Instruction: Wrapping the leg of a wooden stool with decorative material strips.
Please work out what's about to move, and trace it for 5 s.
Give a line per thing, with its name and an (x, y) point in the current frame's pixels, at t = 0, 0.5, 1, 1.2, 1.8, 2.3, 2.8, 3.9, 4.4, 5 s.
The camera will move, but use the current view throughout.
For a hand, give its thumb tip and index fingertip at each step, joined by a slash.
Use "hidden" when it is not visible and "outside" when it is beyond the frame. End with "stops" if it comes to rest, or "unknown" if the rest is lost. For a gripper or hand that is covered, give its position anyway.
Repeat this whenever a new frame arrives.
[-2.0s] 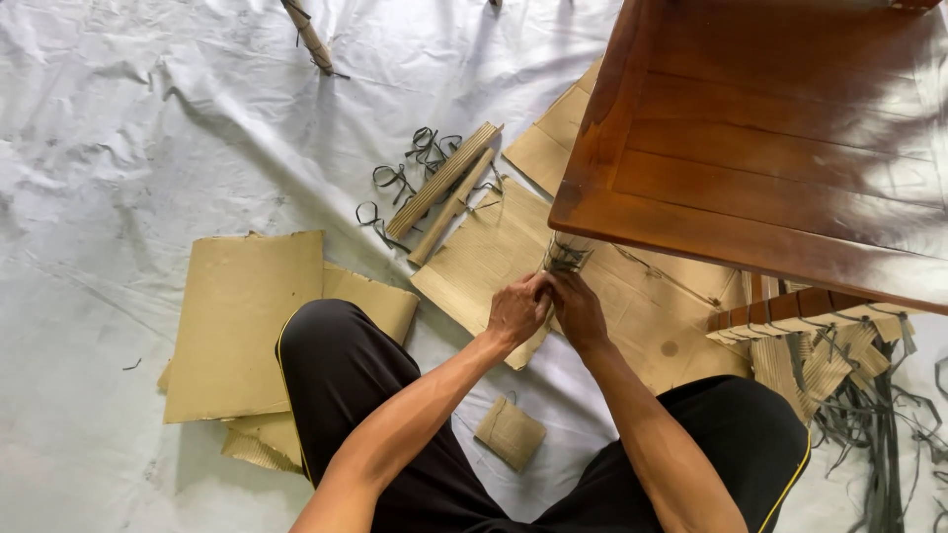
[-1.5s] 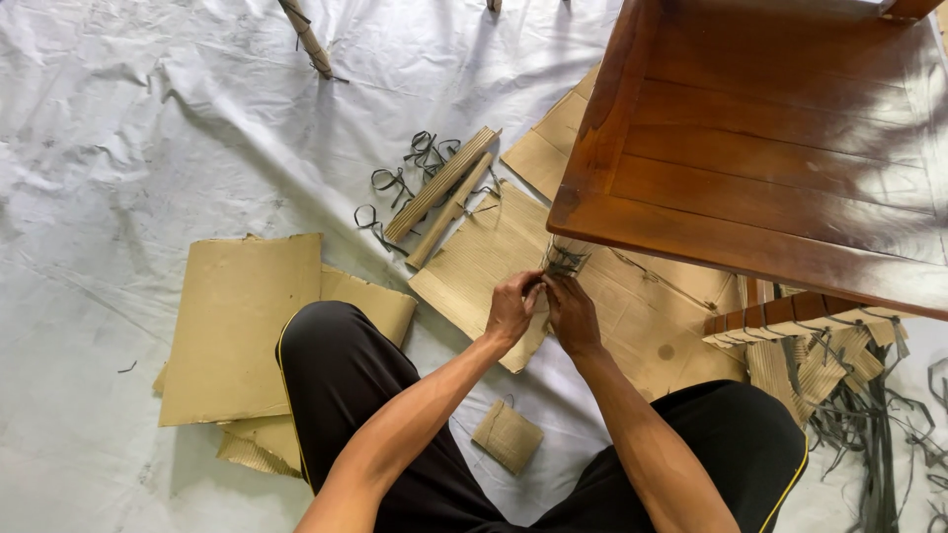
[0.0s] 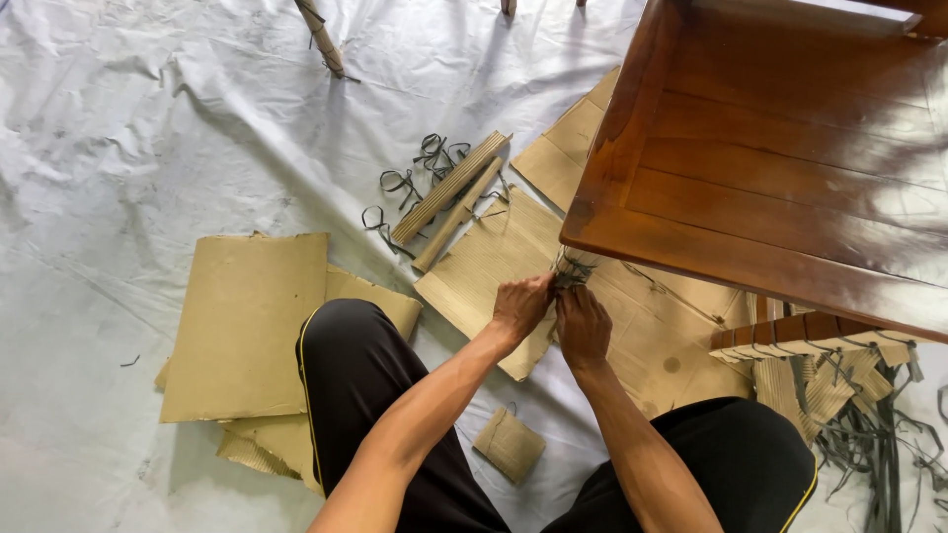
black rubber strap: (381, 227) (381, 227) (381, 227) (381, 227) (381, 227) (381, 227) (381, 227) (390, 222) (523, 298) (585, 367)
left hand: (552, 285)/(547, 281) (551, 290)/(552, 288) (554, 287)/(548, 286) (551, 290)/(553, 289) (555, 285)/(556, 288) (548, 275)/(545, 278) (539, 272)/(539, 273) (428, 250)/(411, 247) (522, 299)/(517, 293) (541, 367)/(539, 358)
right hand: (557, 300)/(561, 290) (561, 299)/(564, 293) (560, 300)/(563, 294) (561, 301)/(563, 294) (560, 297)/(566, 295) (567, 288)/(574, 295) (576, 292)/(581, 293) (563, 359)/(563, 361) (569, 353)/(565, 355) (605, 350)/(595, 352)

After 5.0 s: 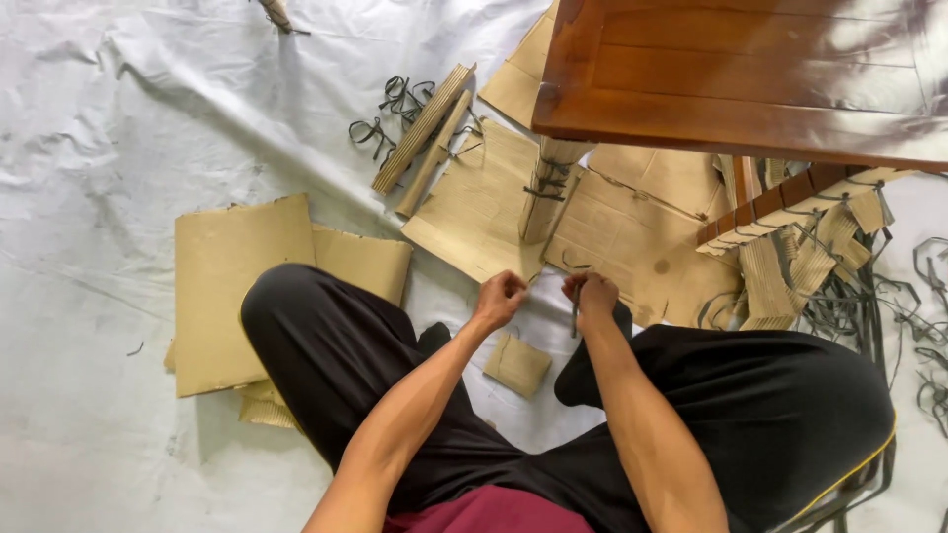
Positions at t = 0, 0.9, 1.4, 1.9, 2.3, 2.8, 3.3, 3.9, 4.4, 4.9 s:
black rubber strap: (563, 281) hidden hidden (544, 191) (533, 235) (536, 253) (532, 262) (514, 207) (514, 204) (532, 213)
left hand: (526, 295)/(523, 288) (515, 168)/(512, 171) (538, 145)/(537, 156) (503, 214)/(497, 225) (521, 252)/(517, 253) (533, 284)/(535, 277) (535, 244)/(543, 244) (505, 201)/(503, 212) (498, 192)/(508, 199) (518, 220)/(527, 231)
right hand: (587, 270)/(577, 274) (563, 188)/(570, 175) (564, 167)/(565, 164) (574, 229)/(572, 236) (547, 261)/(547, 246) (537, 258)/(537, 264) (535, 256)/(529, 260) (565, 207)/(565, 209) (572, 198)/(568, 190) (554, 228)/(555, 233)

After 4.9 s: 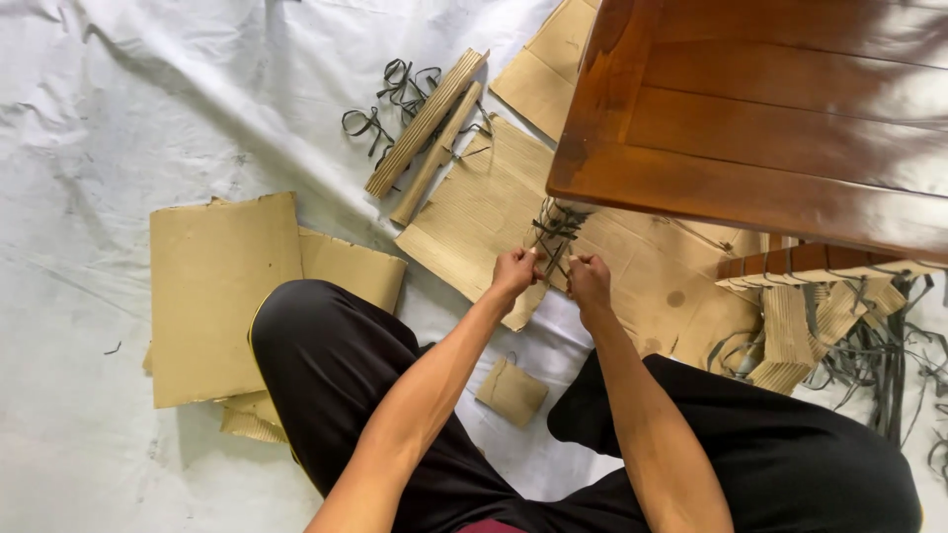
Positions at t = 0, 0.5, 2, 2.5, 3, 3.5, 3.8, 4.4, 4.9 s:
black rubber strap: (552, 253) (557, 268) (557, 270) (552, 264) (551, 263) (552, 271) (551, 272) (546, 279) (547, 284)
left hand: (535, 244)/(544, 255) (531, 242)/(535, 251) (537, 247)/(545, 253) (503, 260)/(516, 255) (552, 267)/(553, 274) (545, 272)/(543, 270) (550, 287)/(553, 270) (544, 279)/(545, 278) (523, 264)/(528, 272)
right hand: (573, 255)/(574, 260) (564, 283)/(569, 283) (561, 283)/(561, 271) (561, 282)/(562, 280) (559, 282)/(560, 284) (558, 288)/(558, 283) stops

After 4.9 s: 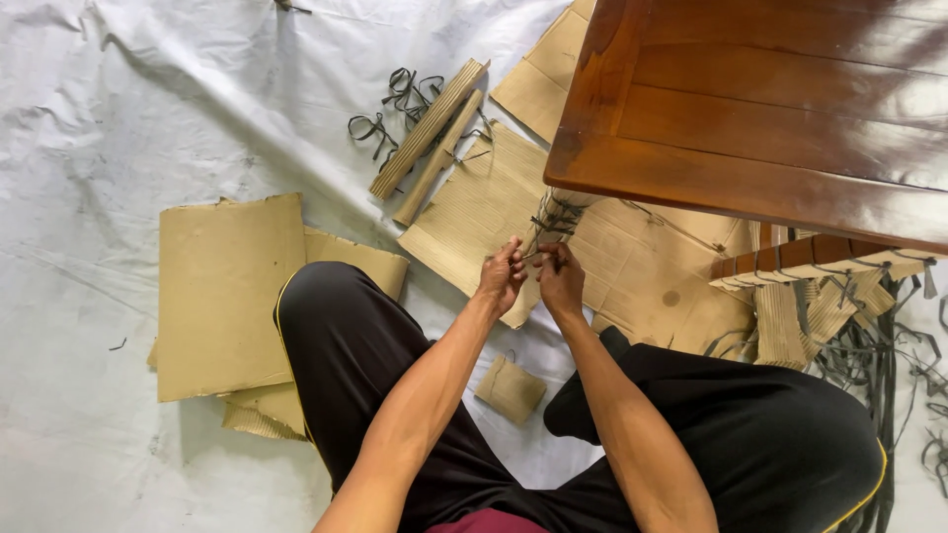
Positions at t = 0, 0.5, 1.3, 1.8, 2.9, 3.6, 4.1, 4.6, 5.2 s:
black rubber strap: (536, 255) (543, 254) (552, 238) (545, 237) (540, 243) (545, 241) stops
left hand: (514, 238)/(519, 246) (533, 257)/(530, 252) (522, 233)/(514, 235) (521, 238)/(518, 235) (528, 238)/(523, 242) (535, 244)/(531, 242) (535, 249)/(533, 242) (533, 246)/(531, 244) (517, 238)/(515, 235)
right hand: (546, 254)/(540, 249) (552, 256)/(551, 260) (578, 245)/(616, 223) (553, 242)/(554, 249) (553, 248)/(548, 255) (548, 246)/(541, 253) (553, 242)/(541, 249) (553, 242)/(540, 251) (562, 246)/(552, 251)

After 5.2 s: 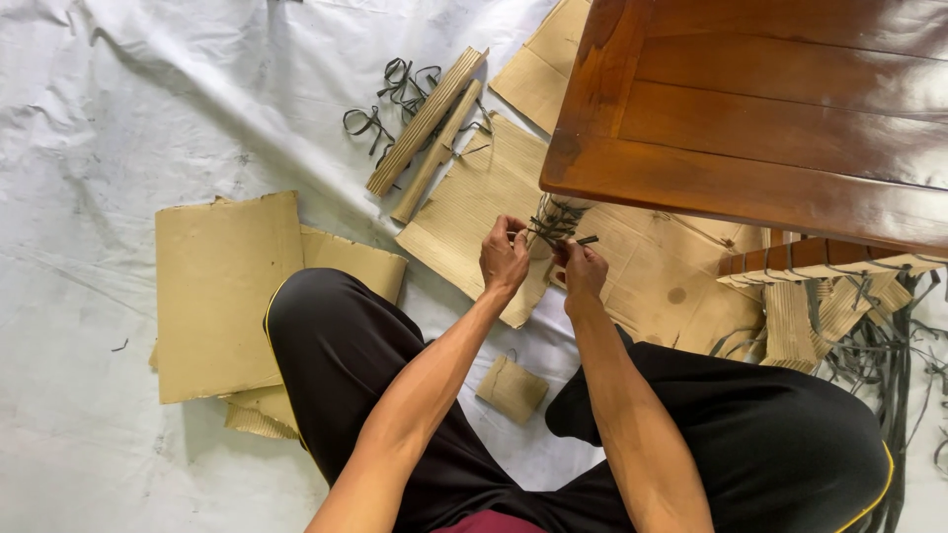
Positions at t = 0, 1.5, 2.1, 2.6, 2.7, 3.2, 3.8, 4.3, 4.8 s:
folded corrugated cardboard strip: (424, 121) (424, 121) (404, 146) (367, 194) stops
rolled cardboard strip: (437, 151) (437, 151) (407, 141) (373, 177) stops
tangled bunch of black straps: (406, 89) (406, 89) (406, 89) (406, 89) (406, 89) (434, 138) (469, 226) (490, 242) (490, 242)
black rubber strap: hidden hidden hidden hidden hidden hidden hidden (526, 286) (622, 233)
left hand: (523, 232)/(522, 228) (441, 218)/(439, 209) (416, 231)/(415, 217) (432, 224)/(413, 188) (443, 198)/(434, 158) (451, 187)/(449, 171) (489, 255)/(488, 253) (525, 286)/(531, 278) (489, 256)/(487, 254)
right hand: (571, 239)/(560, 244) (450, 92)/(466, 86) (448, 94)/(463, 88) (438, 106)/(455, 101) (435, 104)/(453, 99) (424, 77)/(436, 73) (524, 197)/(533, 196) (529, 285)/(531, 274) (638, 252)/(625, 253)

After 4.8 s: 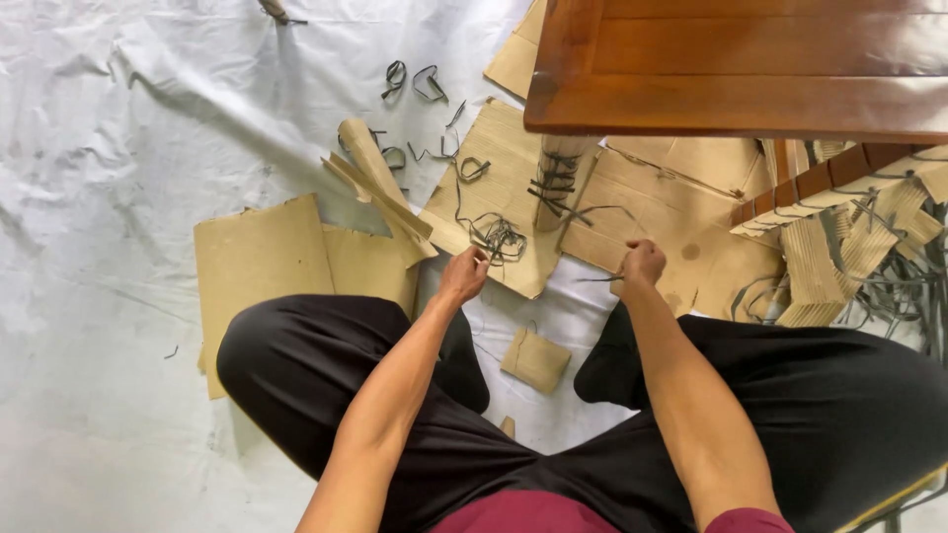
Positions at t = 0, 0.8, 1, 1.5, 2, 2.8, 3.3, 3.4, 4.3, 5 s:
black rubber strap: (619, 222) hidden hidden hidden (513, 233) (519, 260) (518, 263) (522, 259) (534, 253) (525, 238)
left hand: (486, 261)/(484, 259) (535, 179)/(532, 174) (539, 167)/(536, 159) (503, 195)/(501, 197) (497, 247)/(496, 246) (525, 287)/(521, 289) (505, 254)/(513, 246) (513, 259)/(524, 242) (517, 246)/(516, 253) (492, 223)/(490, 226)
right hand: (639, 239)/(625, 242) (550, 190)/(560, 172) (553, 187)/(560, 172) (561, 205)/(559, 209) (539, 267)/(541, 268) (528, 266)/(525, 258) (524, 269)/(523, 259) (526, 268)/(523, 258) (543, 254)/(550, 260) (559, 261)/(567, 254)

